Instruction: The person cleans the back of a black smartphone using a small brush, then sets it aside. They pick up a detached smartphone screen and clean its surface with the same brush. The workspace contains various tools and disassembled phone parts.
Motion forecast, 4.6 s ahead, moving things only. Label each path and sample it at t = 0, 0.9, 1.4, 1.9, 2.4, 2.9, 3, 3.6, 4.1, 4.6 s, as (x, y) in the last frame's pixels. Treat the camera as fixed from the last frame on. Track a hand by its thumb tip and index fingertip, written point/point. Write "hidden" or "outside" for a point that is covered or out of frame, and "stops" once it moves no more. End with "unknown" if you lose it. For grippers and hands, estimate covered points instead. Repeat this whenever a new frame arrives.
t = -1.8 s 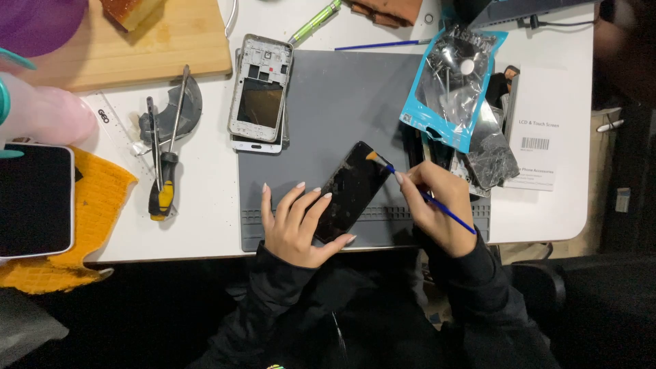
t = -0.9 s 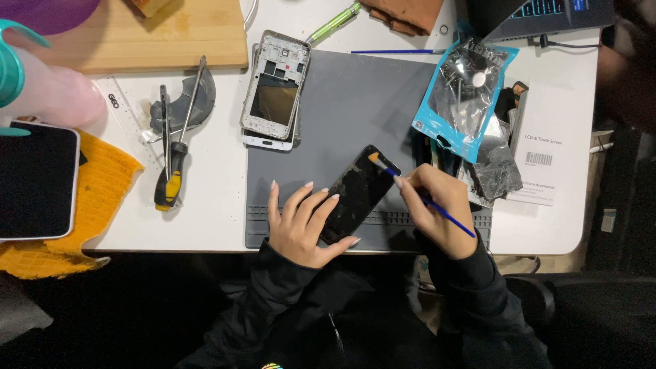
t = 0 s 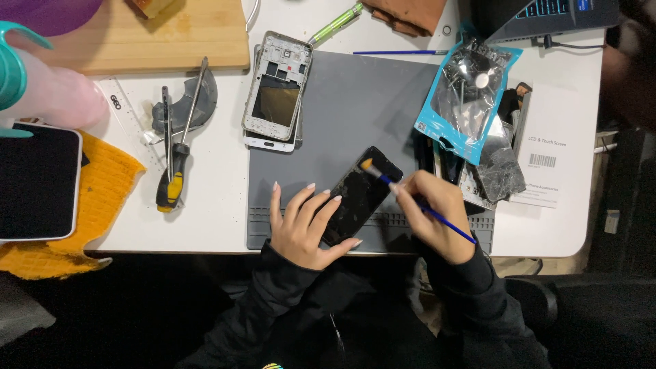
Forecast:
blue-handled small brush: (419, 203) (423, 210) (434, 205) (436, 193) (445, 192) (441, 236) (443, 228) (434, 244) (447, 230) (440, 219)
right hand: (393, 189)/(403, 204) (397, 194)/(409, 212) (414, 187)/(422, 205) (411, 178)/(421, 190) (418, 182)/(426, 191) (411, 223)/(423, 237) (417, 214)/(428, 228) (405, 229)/(417, 245) (420, 211)/(430, 227) (415, 202)/(427, 220)

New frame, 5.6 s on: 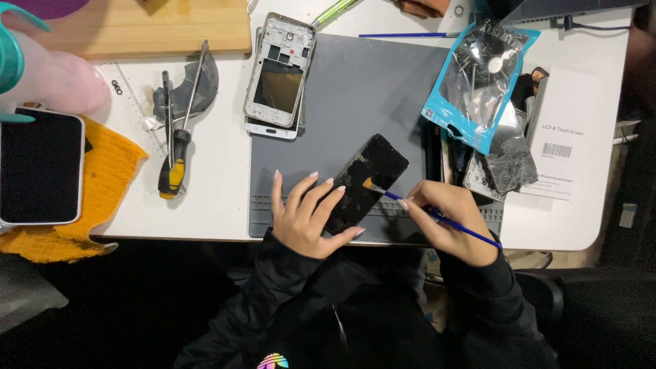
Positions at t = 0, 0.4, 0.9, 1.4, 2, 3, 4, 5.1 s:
blue-handled small brush: (433, 214) (433, 210) (431, 202) (429, 180) (408, 212) (412, 220) (420, 206) (437, 197)
right hand: (401, 200)/(414, 215) (404, 196)/(415, 212) (403, 188)/(414, 203) (404, 160)/(414, 180) (382, 199)/(393, 212) (386, 205)/(400, 222) (397, 186)/(409, 206) (411, 180)/(421, 198)

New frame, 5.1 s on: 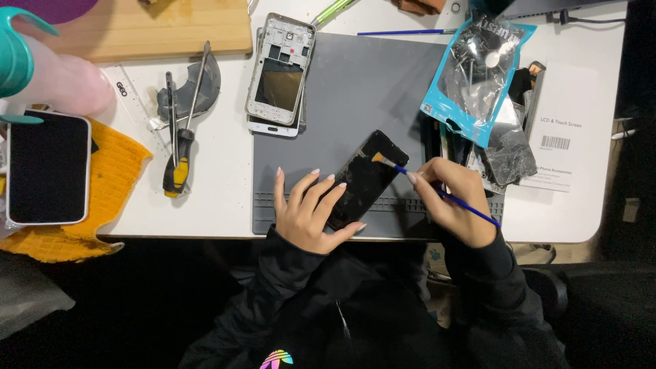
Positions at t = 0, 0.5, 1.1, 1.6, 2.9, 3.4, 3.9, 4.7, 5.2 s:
blue-handled small brush: (437, 191) (442, 165) (439, 142) (434, 146) (434, 149) (426, 161) (412, 182) (425, 197) (441, 221)
right hand: (411, 175)/(421, 192) (415, 163)/(422, 165) (408, 146)/(414, 150) (402, 153)/(408, 157) (400, 146)/(409, 154) (393, 159)/(400, 167) (382, 171)/(392, 183) (400, 183)/(405, 193) (413, 206)/(420, 219)

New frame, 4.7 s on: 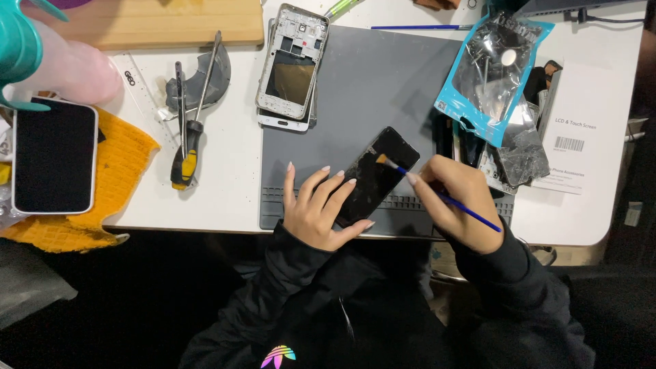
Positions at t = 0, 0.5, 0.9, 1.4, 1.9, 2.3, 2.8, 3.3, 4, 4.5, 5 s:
blue-handled small brush: (440, 195) (454, 219) (463, 222) (429, 248) (434, 229) (423, 233) (421, 225) (438, 215) (461, 203) (458, 214) (432, 238)
black smartphone screen: (376, 177) (376, 177) (376, 177) (377, 177) (376, 178) (376, 178) (375, 178) (376, 182) (376, 186) (378, 202) (372, 190)
left hand: (373, 220)/(355, 181) (371, 218)/(354, 181) (371, 218)/(355, 182) (372, 219)/(356, 180) (372, 219)/(356, 178) (372, 219)/(356, 178) (372, 219)/(355, 177) (375, 219)/(351, 182) (368, 224)/(357, 181) (372, 242)/(349, 198) (363, 229)/(339, 192)
right hand: (413, 180)/(418, 190) (426, 204)/(433, 217) (446, 198)/(450, 205) (401, 236)/(408, 246) (410, 216)/(416, 227) (399, 219)/(404, 231) (394, 212)/(400, 221) (432, 199)/(426, 196) (445, 190)/(440, 176) (441, 201)/(437, 198) (404, 219)/(401, 225)

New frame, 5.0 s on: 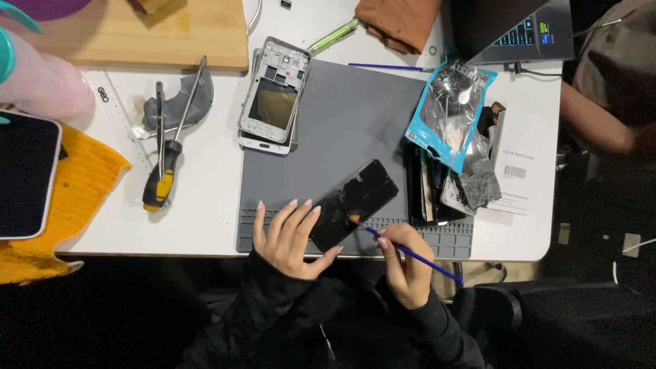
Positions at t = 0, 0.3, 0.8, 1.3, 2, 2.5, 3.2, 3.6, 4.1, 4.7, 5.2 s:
blue-handled small brush: (406, 250) (420, 242) (446, 225) (444, 217) (420, 206) (426, 186) (426, 192) (413, 198) (417, 205) (425, 229) (405, 263)
right hand: (381, 233)/(378, 238) (395, 222)/(391, 231) (425, 204)/(418, 208) (416, 200)/(411, 206) (389, 197)/(389, 205) (399, 175)/(396, 182) (398, 179)/(392, 184) (379, 192)/(378, 199) (383, 193)/(381, 200) (401, 208)/(397, 216) (375, 240)/(374, 251)

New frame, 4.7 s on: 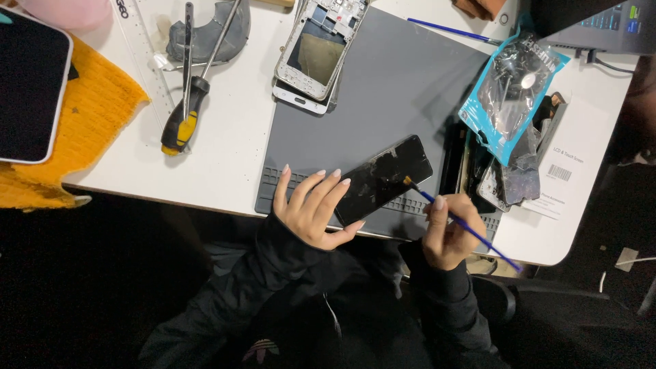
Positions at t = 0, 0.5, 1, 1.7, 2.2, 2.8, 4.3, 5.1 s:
blue-handled small brush: (462, 224) (434, 257) (429, 265) (406, 265) (431, 248) (399, 248) (424, 241) (440, 238)
black smartphone screen: (380, 180) (380, 180) (380, 180) (377, 181) (375, 180) (375, 182) (378, 191) (378, 196)
right hand: (439, 197)/(431, 206) (405, 228)/(401, 238) (397, 237)/(395, 243) (373, 245)/(374, 244) (403, 232)/(397, 230) (368, 229)/(368, 225) (404, 220)/(407, 223) (425, 228)/(427, 218)

